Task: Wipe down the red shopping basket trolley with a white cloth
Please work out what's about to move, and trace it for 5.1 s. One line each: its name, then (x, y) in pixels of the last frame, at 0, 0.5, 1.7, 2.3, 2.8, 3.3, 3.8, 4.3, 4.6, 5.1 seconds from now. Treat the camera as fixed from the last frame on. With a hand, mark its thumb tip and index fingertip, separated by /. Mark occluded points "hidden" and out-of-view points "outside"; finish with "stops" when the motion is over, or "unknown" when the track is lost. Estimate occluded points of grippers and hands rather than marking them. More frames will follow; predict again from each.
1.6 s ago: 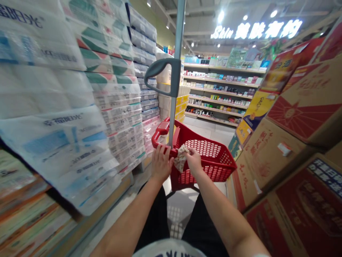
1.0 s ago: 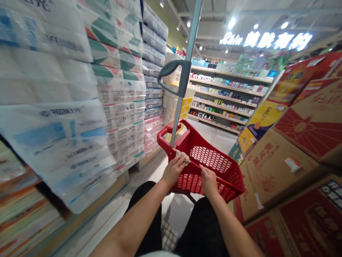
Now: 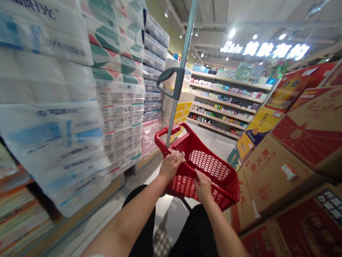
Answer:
white cloth: (179, 156) (180, 154) (185, 158) (181, 158) (180, 159) (180, 166) (179, 164) (181, 168) (179, 167) (165, 159)
left hand: (178, 163)/(185, 156) (180, 161)/(185, 154) (180, 162)/(185, 156) (179, 164)/(185, 158) (181, 166)/(185, 159) (181, 168)/(185, 161) (179, 171)/(185, 164) (181, 172)/(186, 166) (176, 171)/(183, 165) (169, 165)/(173, 158)
right hand: (196, 178)/(195, 169) (195, 172)/(194, 166) (195, 180)/(195, 167) (200, 186)/(198, 172) (198, 184)/(196, 171) (198, 185)/(196, 173) (198, 185)/(196, 172) (191, 184)/(193, 172) stops

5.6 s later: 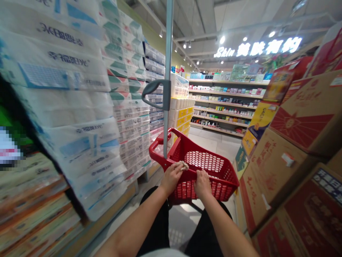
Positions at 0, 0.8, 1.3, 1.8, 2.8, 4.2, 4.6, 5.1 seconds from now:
white cloth: (182, 166) (180, 162) (178, 160) (179, 160) (183, 164) (178, 171) (183, 172) (187, 171)
right hand: (197, 181)/(197, 171) (191, 179)/(191, 168) (190, 176)/(192, 168) (191, 176)/(191, 168) (193, 180)/(192, 168) stops

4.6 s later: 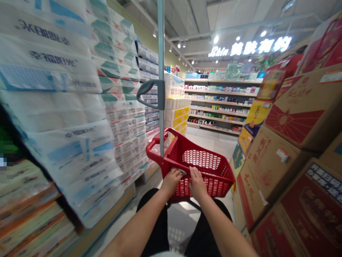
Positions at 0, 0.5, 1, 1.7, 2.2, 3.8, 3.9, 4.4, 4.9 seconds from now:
white cloth: (181, 172) (185, 171) (183, 177) (181, 177) (184, 173) (190, 174) (190, 175) (182, 172) (176, 170)
left hand: (180, 178)/(184, 177) (183, 179)/(187, 177) (181, 181)/(185, 181) (181, 184)/(186, 181) (183, 182)/(188, 177) (191, 182)/(196, 175) (191, 182)/(196, 177) (178, 179)/(183, 175) (174, 178)/(179, 174)

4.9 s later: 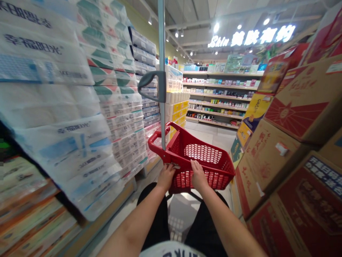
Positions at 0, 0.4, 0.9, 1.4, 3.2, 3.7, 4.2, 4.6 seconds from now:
white cloth: (175, 166) (179, 172) (180, 171) (189, 172) (193, 174) (191, 178) (197, 177) (196, 173)
left hand: (173, 174)/(178, 170) (179, 180)/(183, 176) (180, 177)/(185, 169) (186, 177)/(192, 174) unknown
right hand: (196, 177)/(191, 161) (197, 176)/(192, 161) (196, 178)/(192, 162) (196, 178)/(193, 162) (196, 178)/(194, 172) (196, 181)/(191, 174) (200, 178)/(195, 172) (196, 184)/(189, 176)

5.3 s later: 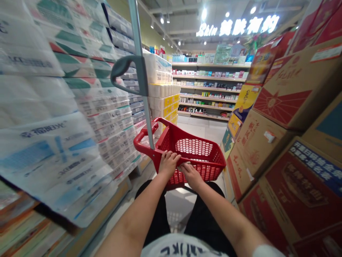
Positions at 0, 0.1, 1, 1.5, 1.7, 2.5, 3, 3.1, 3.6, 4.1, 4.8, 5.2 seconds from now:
white cloth: (184, 166) (183, 167) (183, 172) (187, 174) (189, 172) (192, 169) (193, 176) (192, 175) (192, 170) (190, 170) (193, 172) (192, 172)
right hand: (185, 173)/(179, 167) (185, 175)/(178, 168) (184, 173)/(181, 170) (191, 172)/(188, 169) (193, 170)/(191, 166) (195, 171)/(195, 167) (194, 175)/(192, 171) (195, 173)/(192, 169) (196, 169)/(196, 166) (190, 174)/(187, 169) (195, 174)/(193, 168) (195, 172)/(194, 167)

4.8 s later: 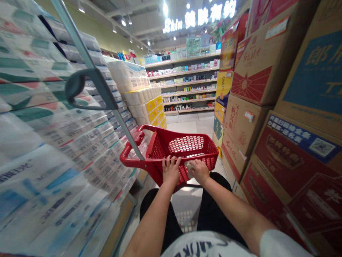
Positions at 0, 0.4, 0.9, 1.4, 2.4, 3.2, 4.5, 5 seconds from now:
right hand: (193, 170)/(190, 165) (192, 168)/(190, 164) (195, 167)/(193, 165) (195, 166)/(195, 164) (198, 167)/(197, 165) (200, 167)/(199, 163) (196, 167)/(194, 164) (197, 164)/(197, 162)

